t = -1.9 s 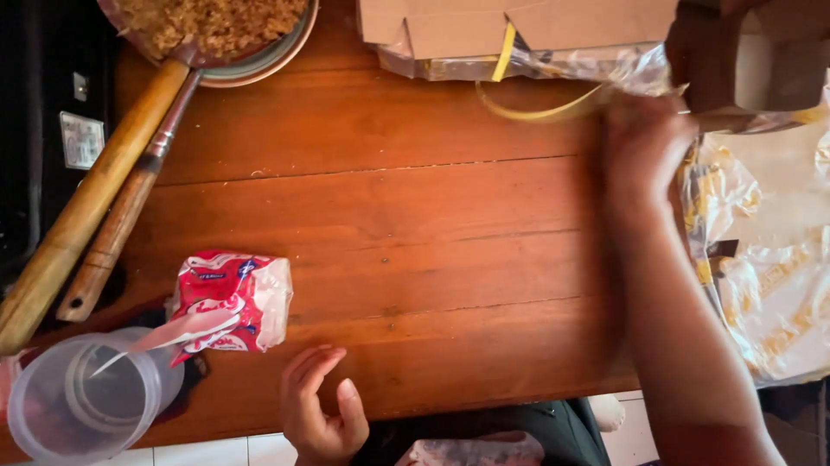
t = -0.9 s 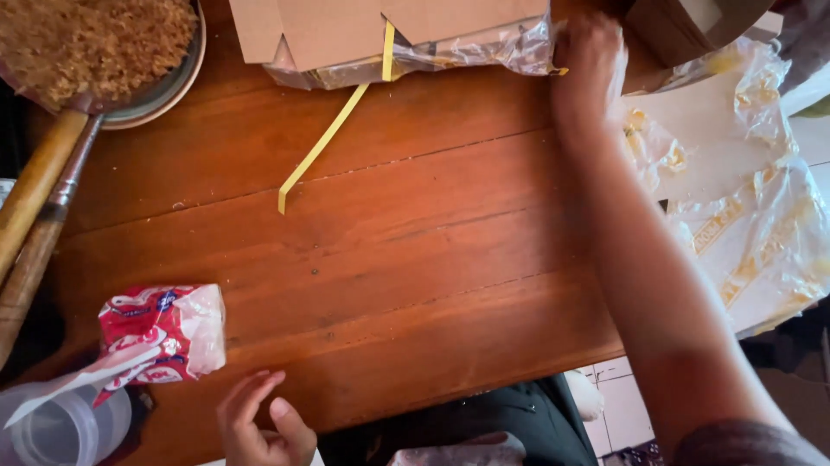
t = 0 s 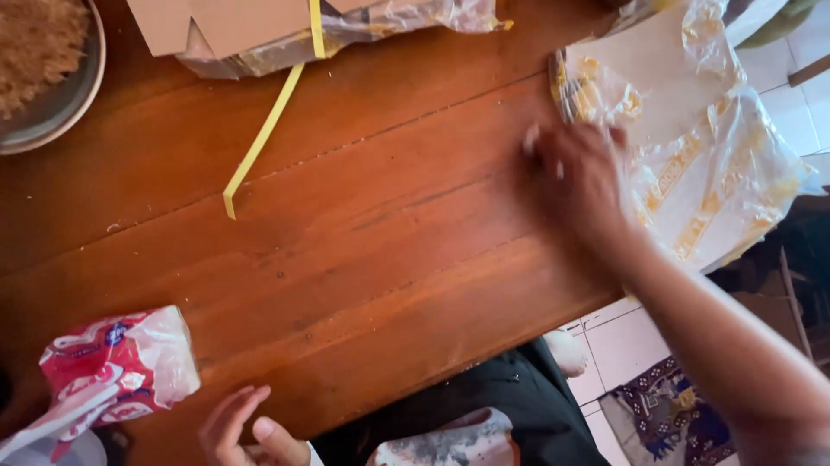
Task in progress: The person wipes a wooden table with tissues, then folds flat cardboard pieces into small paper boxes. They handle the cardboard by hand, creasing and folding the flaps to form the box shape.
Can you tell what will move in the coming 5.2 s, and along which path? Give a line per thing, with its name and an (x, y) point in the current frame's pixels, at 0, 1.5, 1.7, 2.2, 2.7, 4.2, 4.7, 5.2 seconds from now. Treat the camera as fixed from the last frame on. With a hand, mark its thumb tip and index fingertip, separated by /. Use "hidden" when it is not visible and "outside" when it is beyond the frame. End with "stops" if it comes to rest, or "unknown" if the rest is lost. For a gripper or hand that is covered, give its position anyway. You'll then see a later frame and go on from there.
small crumpled tissue wad: (532, 138) hidden (286, 198) (480, 165) (527, 173) (521, 95) (487, 107) (494, 151)
left hand: (253, 419)/(256, 395) outside/(232, 407) outside/(205, 407) (237, 464)/(201, 395) (247, 459)/(224, 395) (336, 304)/(265, 273) (384, 306)/(313, 268) (386, 307)/(326, 259)
right hand: (549, 160)/(534, 166) (279, 450)/(285, 448) (320, 207)/(297, 208) (485, 163)/(475, 182) (537, 188)/(531, 191) (532, 98)/(533, 85) (486, 141)/(475, 137) (512, 175)/(490, 162)

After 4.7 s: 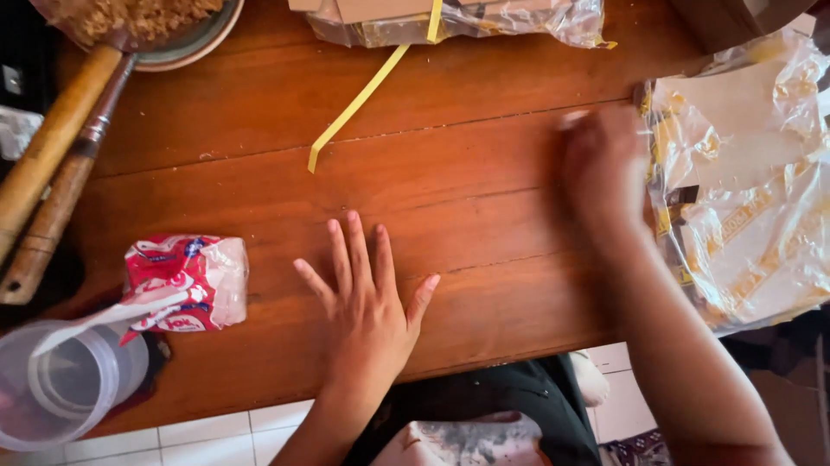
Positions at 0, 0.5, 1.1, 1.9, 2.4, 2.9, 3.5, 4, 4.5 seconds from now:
small crumpled tissue wad: (573, 119) (572, 160) (547, 109) (310, 232) (292, 291) hidden hidden hidden hidden
crumpled white tissue: (104, 318) (104, 318) (104, 318) (66, 300) (257, 255) (387, 222) (514, 109) (392, 239) (573, 149)
left hand: (438, 278)/(382, 227) (445, 275)/(399, 220) (447, 300)/(413, 247) (23, 321)/outside (183, 261)/(221, 262) (376, 265)/(384, 265) (412, 299)/(412, 273) (369, 314)/(371, 286) (400, 314)/(408, 290)
right hand: (564, 151)/(554, 145) (583, 187)/(566, 170) (546, 137)/(547, 137) (320, 229)/(289, 216) (317, 298)/(290, 275) (399, 206)/(381, 197) (527, 132)/(517, 101) (379, 259)/(367, 257) (553, 168)/(542, 130)

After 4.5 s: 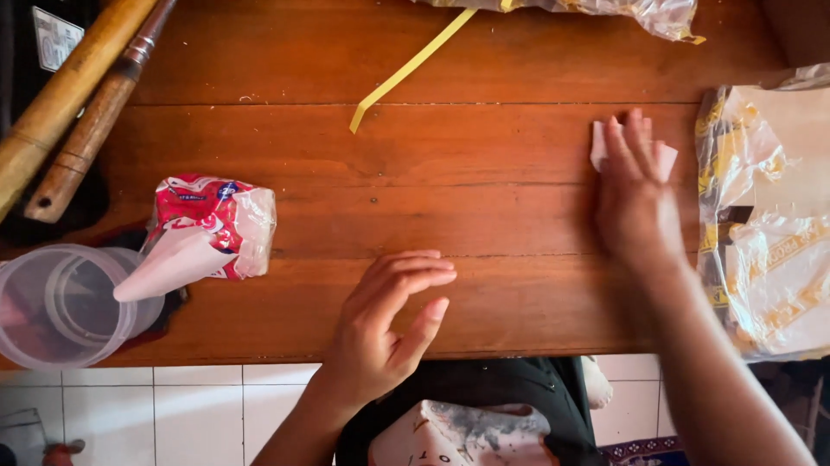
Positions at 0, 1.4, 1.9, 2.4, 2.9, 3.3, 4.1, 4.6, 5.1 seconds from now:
crumpled white tissue: (629, 151) (399, 314) (533, 128) (344, 278) (381, 300) (587, 237) (558, 132) (539, 61) (514, 15)
yellow plastic strap: (411, 66) (411, 66) (411, 66) (411, 66) (411, 66) (411, 66) (411, 66) (411, 66) (399, 15)
left hand: (440, 302)/(451, 278) (356, 210)/(427, 167) (291, 250)/(343, 210) (234, 285)/(260, 248) (308, 248)/(331, 219) (425, 261)/(433, 238) (465, 238)/(448, 181) (393, 121)/(370, 85) (356, 21)/(359, 80)
right hand: (605, 169)/(601, 127) (428, 340)/(413, 316) (565, 149)/(545, 135) (382, 283)/(353, 271) (408, 321)/(399, 313) (568, 278)/(562, 260) (430, 229)/(410, 203) (550, 88)/(542, 76) (520, 35)/(515, 20)

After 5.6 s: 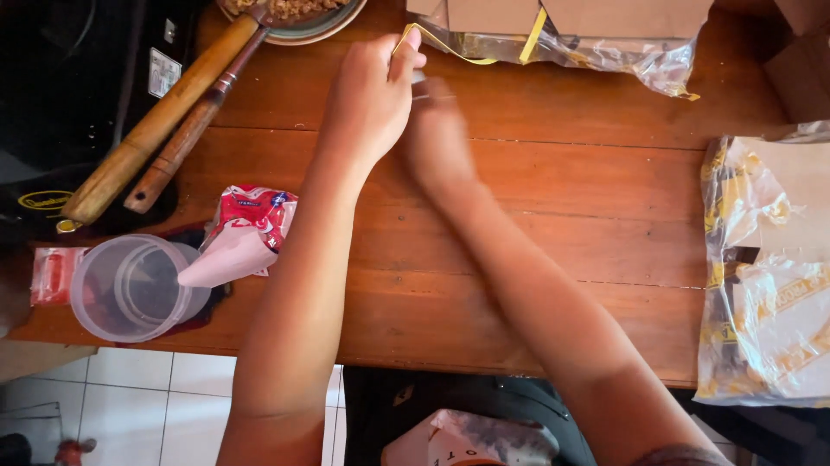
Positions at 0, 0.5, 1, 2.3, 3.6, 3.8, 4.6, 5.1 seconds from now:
crumpled white tissue: (420, 80) (625, 94) (545, 158) (543, 121) (429, 305) (592, 265) (507, 278) (561, 229)
yellow plastic strap: (441, 45) (440, 66) (443, 74) (455, 88) (443, 100) stops
left hand: (414, 33)/(416, 74) (404, 72)/(419, 74) (411, 86)/(427, 87) (418, 123)/(418, 102) (371, 210)/(383, 186) (385, 211)/(388, 185) (420, 243)/(426, 219) (517, 277)/(504, 221)
right hand: (432, 119)/(421, 111) (634, 117)/(625, 117) (567, 163)/(575, 139) (542, 146)/(550, 123) (448, 316)/(443, 300) (601, 278)/(591, 258) (529, 300)/(511, 281) (585, 260)/(591, 240)

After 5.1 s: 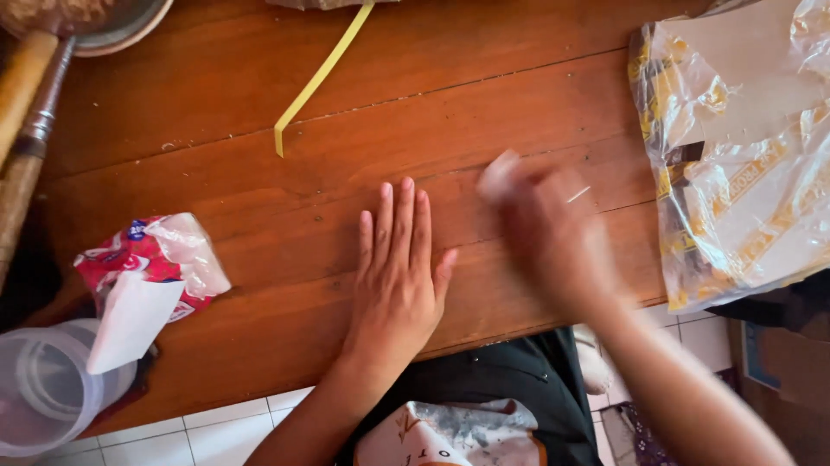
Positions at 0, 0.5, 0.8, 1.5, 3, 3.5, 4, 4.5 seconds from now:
crumpled white tissue: (499, 175) (459, 96) (488, 47) (258, 139) (160, 368) (194, 367) stops
flat white tissue with damp spots: (132, 320) (132, 320) (132, 320) (132, 320) (65, 339) (79, 182) outside (417, 73)
flat white rectangular tissue: hidden hidden hidden hidden hidden hidden (71, 216) (155, 210)
red and white tissue pack: (153, 264) (153, 264) (153, 264) (153, 264) (153, 264) (196, 250) (183, 232) (155, 242)
left hand: (453, 250)/(421, 193) (385, 235)/(315, 190) (371, 225)/(292, 187) (328, 270)/(309, 248) (86, 405)/(6, 411) (155, 307)/(51, 304) (173, 225)/(61, 194) (150, 238)/(115, 203)
right hand: (526, 207)/(526, 184) (484, 113)/(481, 103) (495, 71)/(496, 58) (229, 129)/(200, 91) (103, 322)/(60, 323) (162, 135)/(157, 144) (572, 62)/outside (378, 104)/(398, 29)

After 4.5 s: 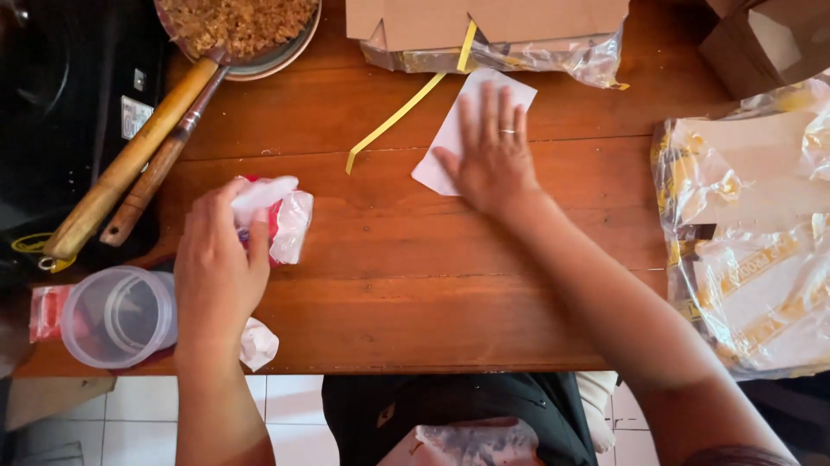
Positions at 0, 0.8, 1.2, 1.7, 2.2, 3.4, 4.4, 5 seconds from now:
flat white rectangular tissue: (263, 195) (252, 192) (484, 236) (437, 252) (456, 262) (454, 294) stops
flat brown cardboard box blank: (486, 21) (486, 21) (486, 21) (486, 21) (486, 21) outside outside (479, 233)
left hand: (255, 214)/(241, 184) (198, 220)/(200, 212) (433, 244)/(435, 235) (508, 297)/(521, 241) (457, 301)/(463, 257) (441, 34)/(444, 36) (475, 26)/(486, 9) (435, 277)/(427, 250)
right hand: (438, 151)/(465, 98) (379, 253)/(376, 142) (512, 223)/(496, 196) (496, 311)/(481, 268) (504, 289)/(487, 255) (524, 61)/(520, 35) (633, 27)/(629, 27) (544, 259)/(544, 220)

